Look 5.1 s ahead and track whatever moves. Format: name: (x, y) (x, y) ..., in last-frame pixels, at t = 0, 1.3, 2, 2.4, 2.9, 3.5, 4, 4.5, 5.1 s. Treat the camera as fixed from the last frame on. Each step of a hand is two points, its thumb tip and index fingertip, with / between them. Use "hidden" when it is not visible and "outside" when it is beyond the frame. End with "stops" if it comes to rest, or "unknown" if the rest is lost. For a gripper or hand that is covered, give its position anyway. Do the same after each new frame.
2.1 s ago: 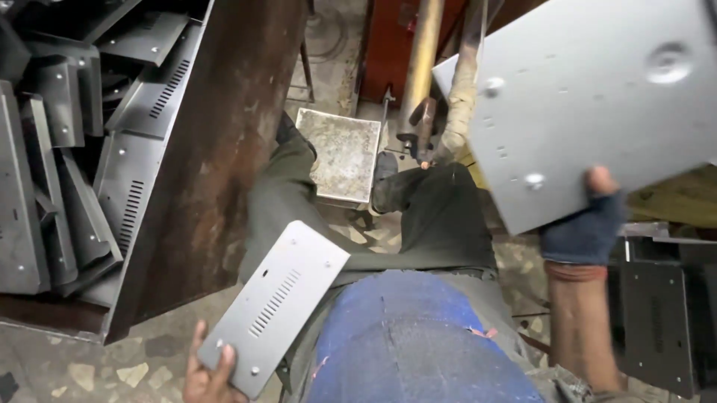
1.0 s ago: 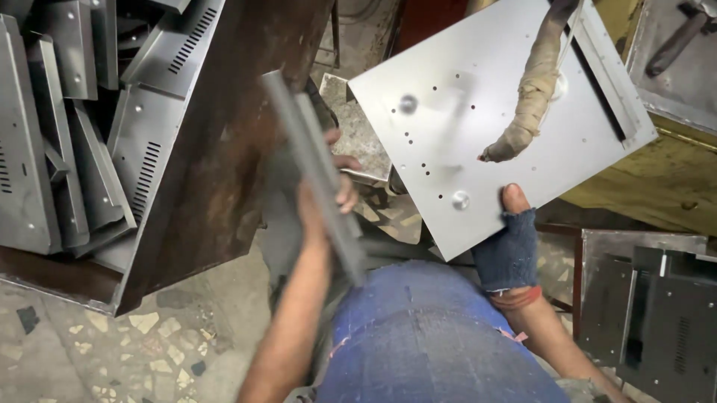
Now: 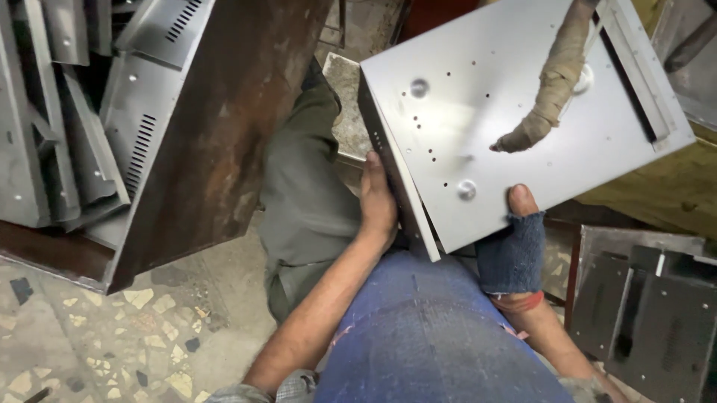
small vented metal side panel: (392, 166) (398, 165) (392, 155) (389, 145) (401, 127) (439, 84) (438, 83) (412, 92) (545, 193)
large perforated sheet-metal chassis: (521, 118) (522, 118) (525, 123) (521, 121) (532, 95) (575, 59) (579, 66) (534, 58) (587, 93)
left hand: (375, 149)/(382, 146) (380, 154)/(393, 146) (375, 131)/(407, 137) (377, 126)/(396, 130) (440, 191)/(386, 94) (462, 134)/(428, 37) (463, 134)/(431, 35) (425, 129)/(375, 50) (430, 160)/(460, 126)
right hand: (522, 186)/(511, 174) (526, 187)/(511, 176) (515, 184)/(501, 175) (510, 182)/(495, 175) (530, 166)/(502, 156) (555, 112)/(522, 97) (555, 116)/(526, 106) (561, 128)/(548, 90) (675, 116)/(649, 76)

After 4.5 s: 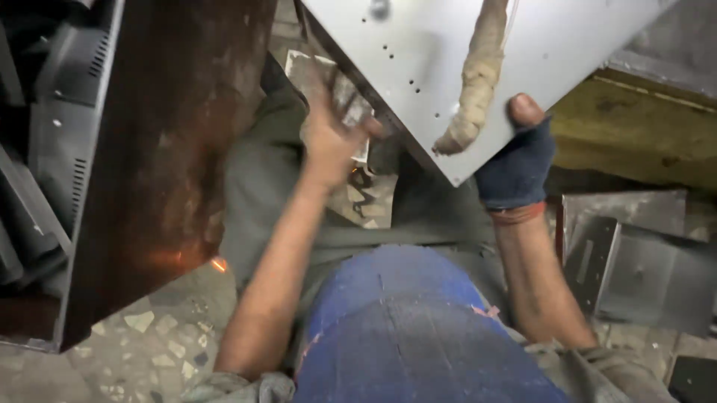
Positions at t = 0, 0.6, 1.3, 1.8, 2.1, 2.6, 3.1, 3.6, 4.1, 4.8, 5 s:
small vented metal side panel: (364, 95) (515, 181) hidden hidden hidden hidden hidden hidden hidden (414, 162) (393, 155)
large perforated sheet-metal chassis: (482, 45) (544, 73) (544, 60) (538, 63) (533, 63) (499, 65) (461, 60) (430, 60) (408, 49) (437, 77) (451, 77)
left hand: (380, 132)/(321, 57) (393, 162)/(416, 125) (412, 154)/(420, 120) (407, 155)/(421, 127) (413, 150)/(423, 133) (379, 163)/(384, 130) (329, 154)/(333, 108) (294, 138)/(299, 88) (276, 113)/(275, 62) (384, 138)/(362, 84) (386, 135)/(348, 88)
right hand: (521, 114)/(506, 74) (639, 86)/(612, 45) (649, 67)/(623, 41) (650, 54)/(619, 41) (637, 64)/(625, 58) (606, 77)/(579, 52) (554, 74)/(526, 44) (529, 83)/(521, 98) (476, 86)/(490, 62) (489, 128)/(467, 124) (423, 176)/(433, 161)

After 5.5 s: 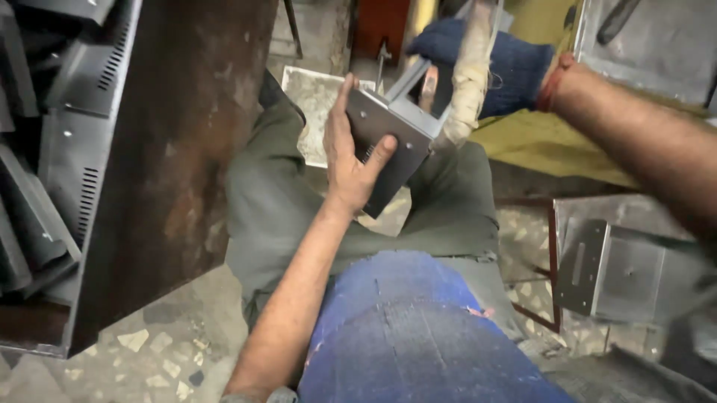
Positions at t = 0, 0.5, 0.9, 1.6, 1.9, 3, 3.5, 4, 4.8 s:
small vented metal side panel: (381, 151) (381, 155) (394, 159) (401, 157) (399, 139) (401, 121) (376, 196) (483, 241) hidden
large perforated sheet-metal chassis: (431, 84) (498, 103) (524, 147) (532, 142) (534, 121) (531, 108) (398, 188) (336, 185) (339, 99)
left hand: (400, 140)/(349, 78) (413, 183)/(379, 90) (416, 181)/(409, 102) (422, 166)/(417, 107) (417, 166)/(411, 90) (413, 161)/(410, 73) (297, 162)/(294, 134) (418, 201)/(385, 205) (404, 96)/(384, 76)
right hand: (452, 109)/(422, 37) (492, 158)/(477, 96) (497, 190)/(478, 123) (487, 185)/(478, 125) (512, 168)/(490, 109) (506, 157)/(490, 97) (517, 266)/(509, 148) (502, 239)/(520, 153) (414, 158)/(443, 113)

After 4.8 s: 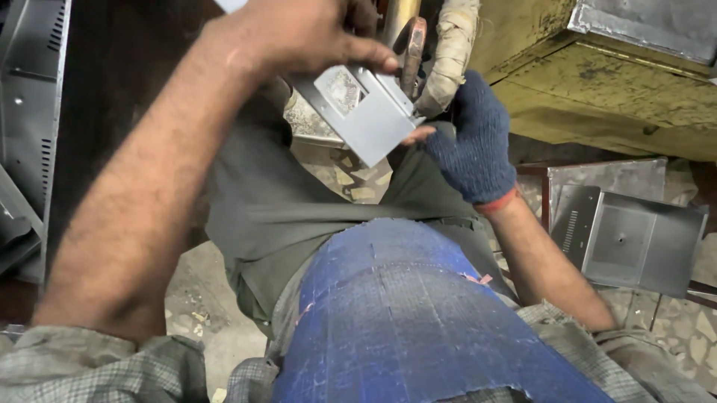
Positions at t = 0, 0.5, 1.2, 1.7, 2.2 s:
large perforated sheet-metal chassis: (319, 73) (329, 61) (336, 51) (350, 39) (334, 52)
left hand: (389, 68)/(367, 47) (393, 51)/(375, 38) (396, 35)/(376, 34) (409, 28)/(390, 13) (390, 47)/(370, 29)
right hand: (401, 134)/(430, 85) (409, 115)/(434, 76) (444, 94)/(444, 58) (449, 89)/(456, 55) (442, 102)/(442, 68)

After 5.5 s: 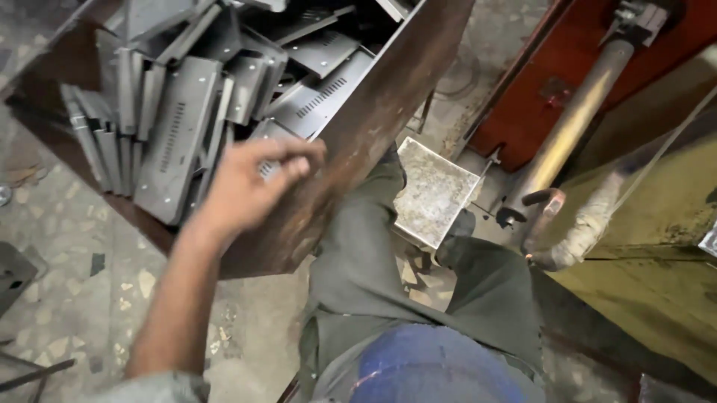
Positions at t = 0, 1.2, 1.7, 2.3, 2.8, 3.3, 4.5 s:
small vented metal side panel: hidden (242, 67) (314, 282) (378, 221) (423, 241) (434, 240) (433, 212)
large perforated sheet-metal chassis: hidden hidden outside (541, 217) (551, 228) (556, 225) (552, 217)
left hand: (309, 169)/(319, 155) (48, 14)/outside (306, 225)/(364, 196) (381, 210)/(395, 204) (412, 215)/(417, 209) (423, 211)/(424, 211) (467, 281)/(430, 179)

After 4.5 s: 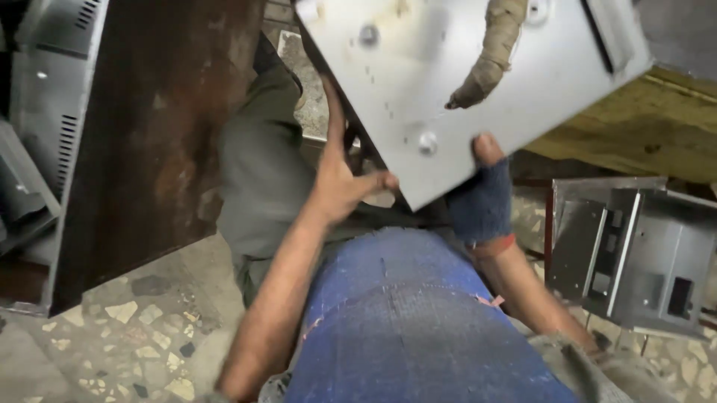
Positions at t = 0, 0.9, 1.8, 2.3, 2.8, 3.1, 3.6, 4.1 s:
small vented metal side panel: (345, 118) (399, 60) (402, 60) hidden hidden hidden hidden hidden
large perforated sheet-metal chassis: (476, 69) (532, 38) (521, 38) (502, 59) (554, 58) (565, 50) (543, 55) (508, 43)
left hand: (410, 181)/(327, 79) (430, 112)/(376, 8) (431, 111)/(373, 2) (359, 116)/(358, 71) (424, 131)/(437, 76) (423, 132)/(447, 74) (414, 141)/(437, 92) (378, 126)/(391, 72)
right hand: (492, 133)/(468, 120) (529, 71)/(494, 63) (530, 70)/(509, 65) (584, 88)/(561, 52) (657, 60)/(628, 29) (670, 43)/(650, 32) (663, 42)/(653, 60) (640, 48)/(632, 47)

